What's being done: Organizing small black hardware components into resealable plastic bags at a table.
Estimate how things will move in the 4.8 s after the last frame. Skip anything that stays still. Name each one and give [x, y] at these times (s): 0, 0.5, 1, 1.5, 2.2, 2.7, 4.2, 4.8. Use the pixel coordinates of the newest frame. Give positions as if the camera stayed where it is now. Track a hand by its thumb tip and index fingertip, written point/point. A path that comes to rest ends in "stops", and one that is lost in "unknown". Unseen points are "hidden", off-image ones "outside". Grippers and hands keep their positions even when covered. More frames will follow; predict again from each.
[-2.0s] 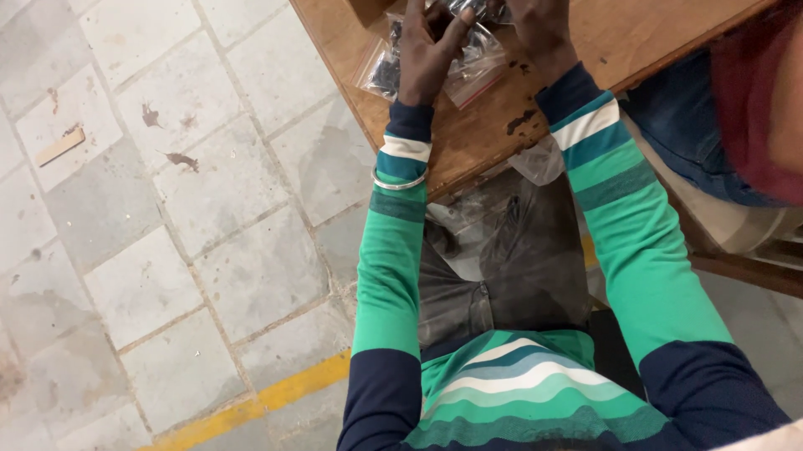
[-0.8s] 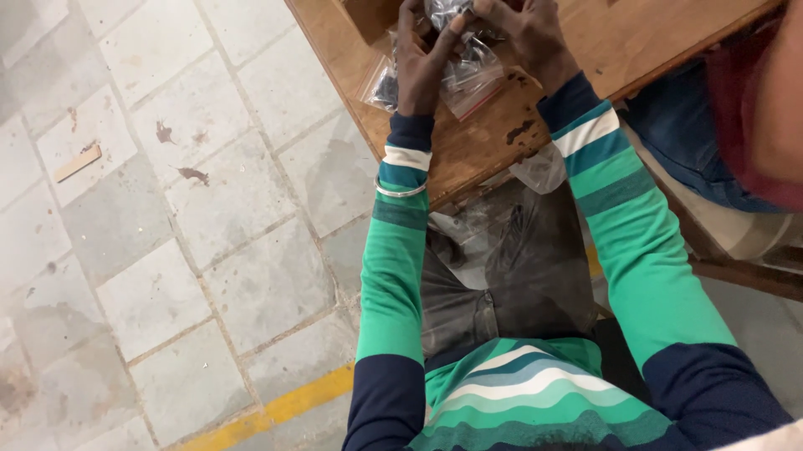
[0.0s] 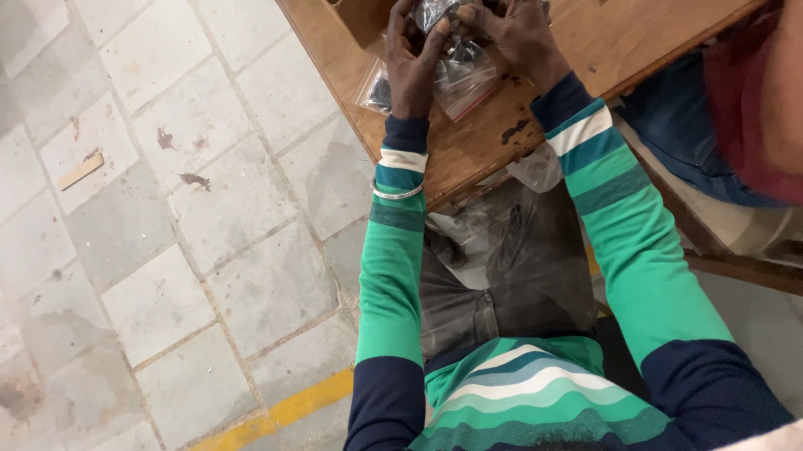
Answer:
right hand: [466, 13]/[465, 19] [468, 10]/[469, 11] [469, 12]/[470, 5] stops

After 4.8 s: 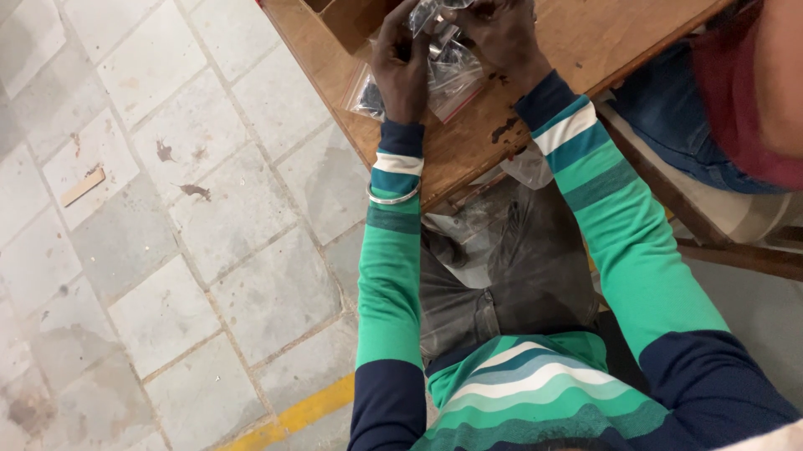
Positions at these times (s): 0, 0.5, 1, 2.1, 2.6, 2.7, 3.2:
right hand: [448, 16]/[451, 7] [445, 18]/[453, 12] [451, 17]/[447, 16] [436, 51]/[439, 33] [442, 40]/[446, 26] [443, 37]/[450, 31] [456, 24]/[453, 20]

